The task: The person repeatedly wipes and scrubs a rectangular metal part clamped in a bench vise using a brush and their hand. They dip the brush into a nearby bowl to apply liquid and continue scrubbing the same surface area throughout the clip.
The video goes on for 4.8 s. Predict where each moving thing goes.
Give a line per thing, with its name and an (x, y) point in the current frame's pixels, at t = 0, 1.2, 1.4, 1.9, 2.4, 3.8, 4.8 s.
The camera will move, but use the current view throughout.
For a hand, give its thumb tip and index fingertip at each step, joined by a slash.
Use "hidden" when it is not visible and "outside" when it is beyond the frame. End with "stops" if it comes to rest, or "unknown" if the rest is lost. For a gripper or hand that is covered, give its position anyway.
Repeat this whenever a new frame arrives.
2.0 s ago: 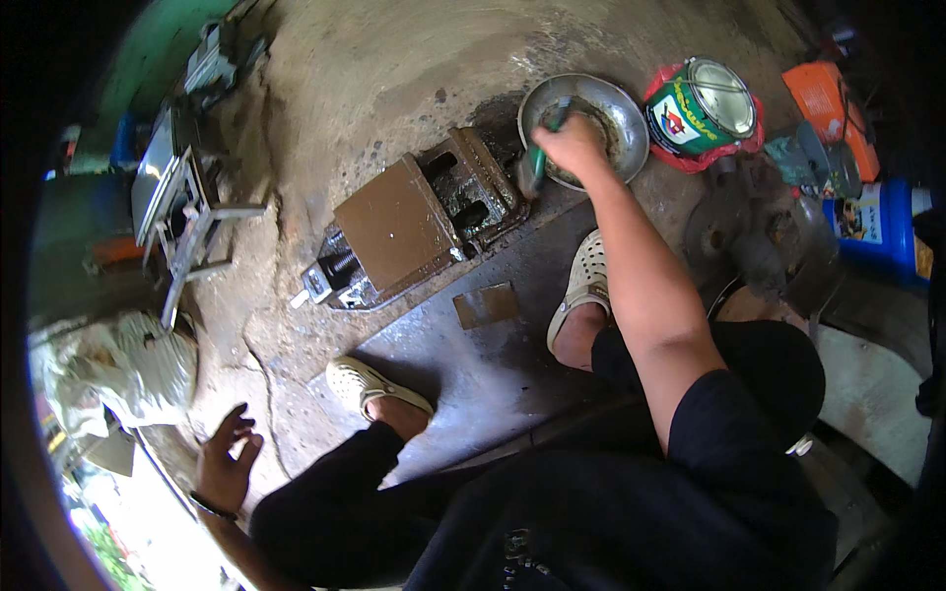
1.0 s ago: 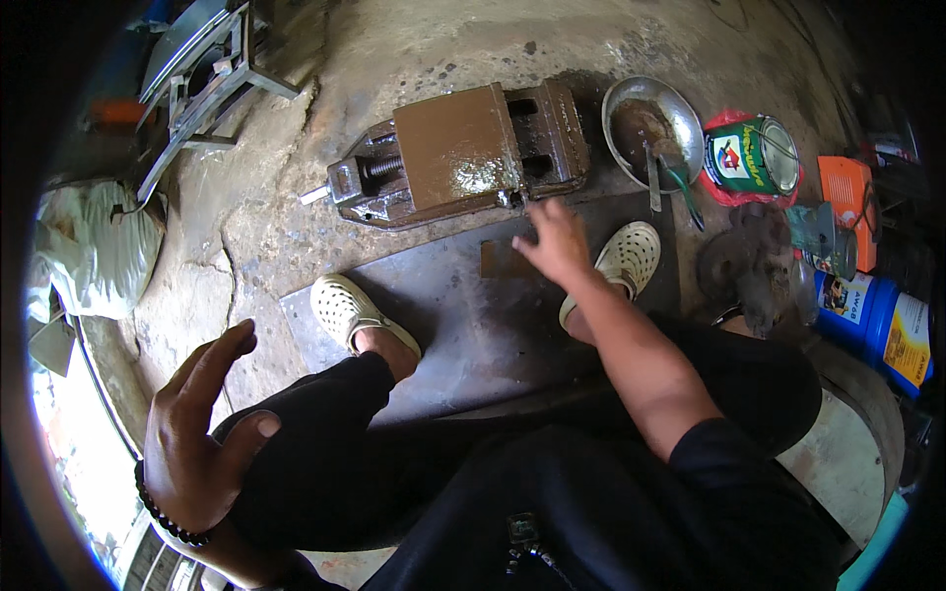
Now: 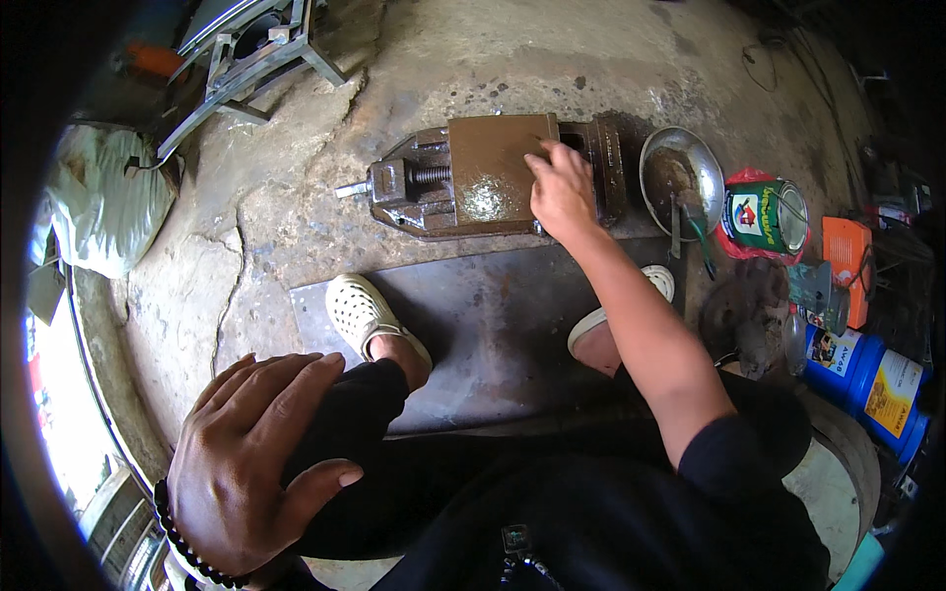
brown sandpaper piece: (538, 157) (495, 151) (487, 121) (481, 119) (539, 110) (534, 122) (533, 127)
left hand: (372, 476)/(322, 360) (369, 490)/(318, 366) (370, 485)/(319, 362) (375, 476)/(320, 361) (366, 472)/(317, 355) (316, 411)/(314, 321) (319, 434)/(309, 341)
right hand: (541, 183)/(530, 156) (467, 224)/(481, 150) (453, 206)/(471, 138) (466, 182)/(486, 117) (493, 147)/(543, 109) (535, 162)/(534, 127) (526, 141)/(530, 121)

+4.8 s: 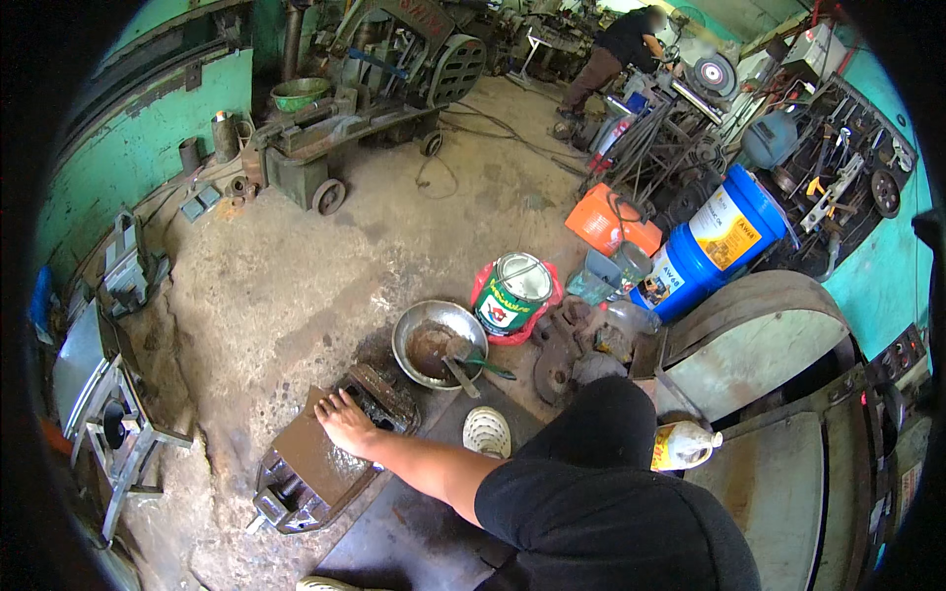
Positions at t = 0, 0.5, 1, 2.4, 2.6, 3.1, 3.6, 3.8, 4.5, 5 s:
brown sandpaper piece: (322, 402) (330, 421) (353, 452) (291, 439) (308, 459) (334, 471) (342, 432) (328, 404) (348, 417) (332, 399)
right hand: (325, 416)/(318, 399) (328, 450)/(321, 423) (346, 494)/(332, 448) (300, 504)/(287, 450) (318, 518)/(300, 464) (341, 520)/(320, 469) (343, 483)/(330, 429) (339, 471)/(330, 415) (351, 469)/(340, 415) (342, 465)/(335, 411)

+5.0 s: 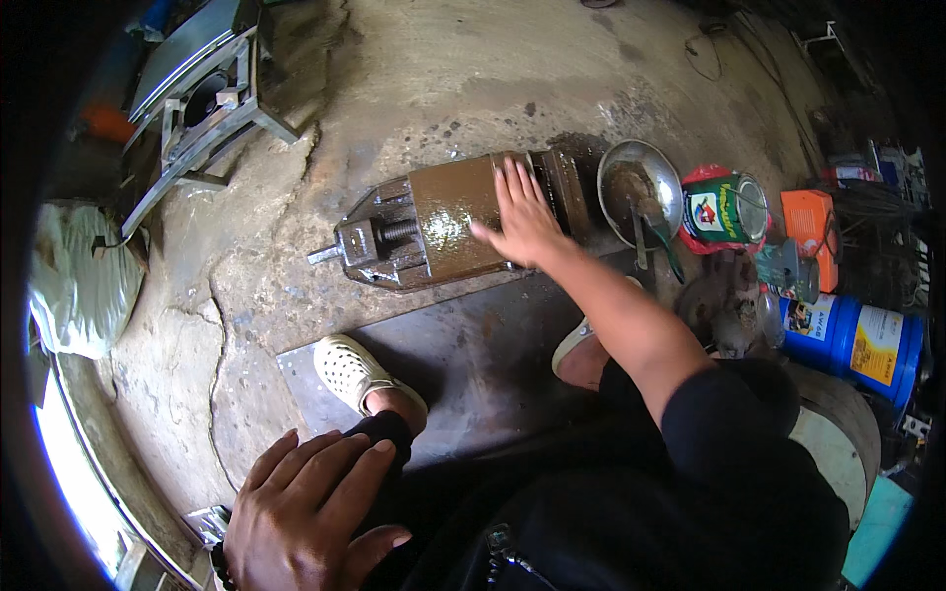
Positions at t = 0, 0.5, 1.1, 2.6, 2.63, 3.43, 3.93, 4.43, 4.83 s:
brown sandpaper piece: (510, 167) (498, 164) (421, 230) (684, 344) (671, 337) (645, 320) (645, 320) (645, 320) hidden
dirty gray-green rag: (751, 319) (751, 319) (751, 319) (751, 319) (751, 319) (741, 318) (808, 292) (578, 150) (486, 182)
left hand: (429, 543)/(368, 447) (403, 540)/(363, 448) (396, 523)/(366, 438) (310, 449)/(278, 380) (303, 446)/(277, 381) (221, 319)/(207, 284) (233, 387)/(211, 336) (370, 529)/(318, 468) (375, 566)/(307, 499)
right hand: (472, 240)/(503, 181) (452, 233)/(487, 175) (404, 293)/(417, 220) (694, 320)/(697, 317) (684, 329)/(686, 328) (726, 317)/(724, 338) (799, 286)/(814, 278) (621, 114)/(609, 95) (472, 186)/(500, 149)

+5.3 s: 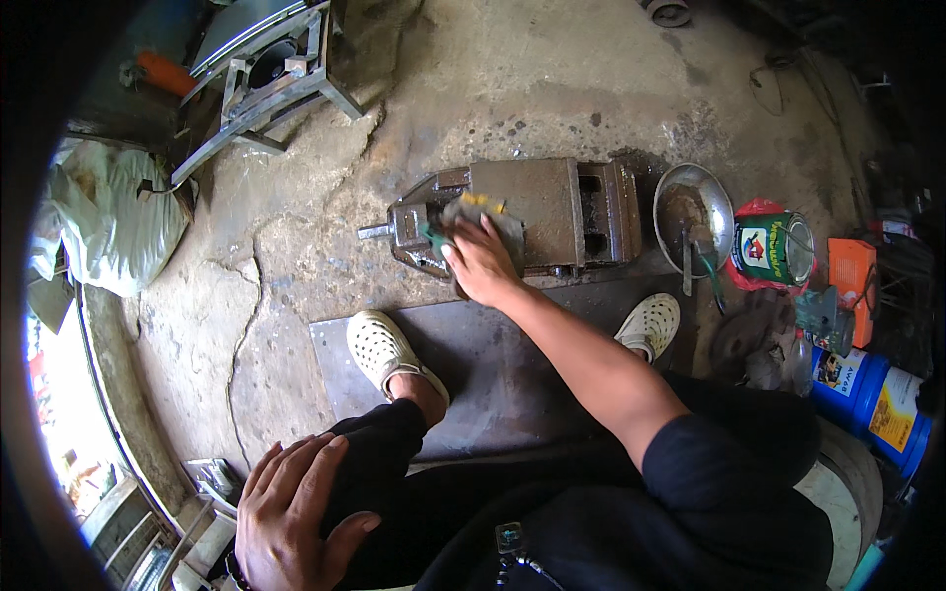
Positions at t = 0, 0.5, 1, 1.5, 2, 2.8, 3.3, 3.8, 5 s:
dirty gray-green rag: (479, 233) (524, 194) (501, 242) (510, 212) (575, 334) (633, 234) (563, 291) (575, 290) (608, 363)
left hand: (384, 526)/(329, 441) (389, 538)/(328, 449) (389, 534)/(318, 441) (371, 530)/(333, 452) (380, 518)/(352, 448) (392, 524)/(374, 454) (394, 529)/(372, 454) (388, 525)/(363, 453) (441, 443)/(439, 377)
right hand: (438, 247)/(441, 227) (522, 190)/(539, 147) (497, 259)/(501, 214) (470, 249)/(486, 199) (549, 324)/(543, 296) (584, 209)/(600, 195) (557, 270)/(555, 262) (562, 276)/(553, 245) (624, 101)/(616, 78)

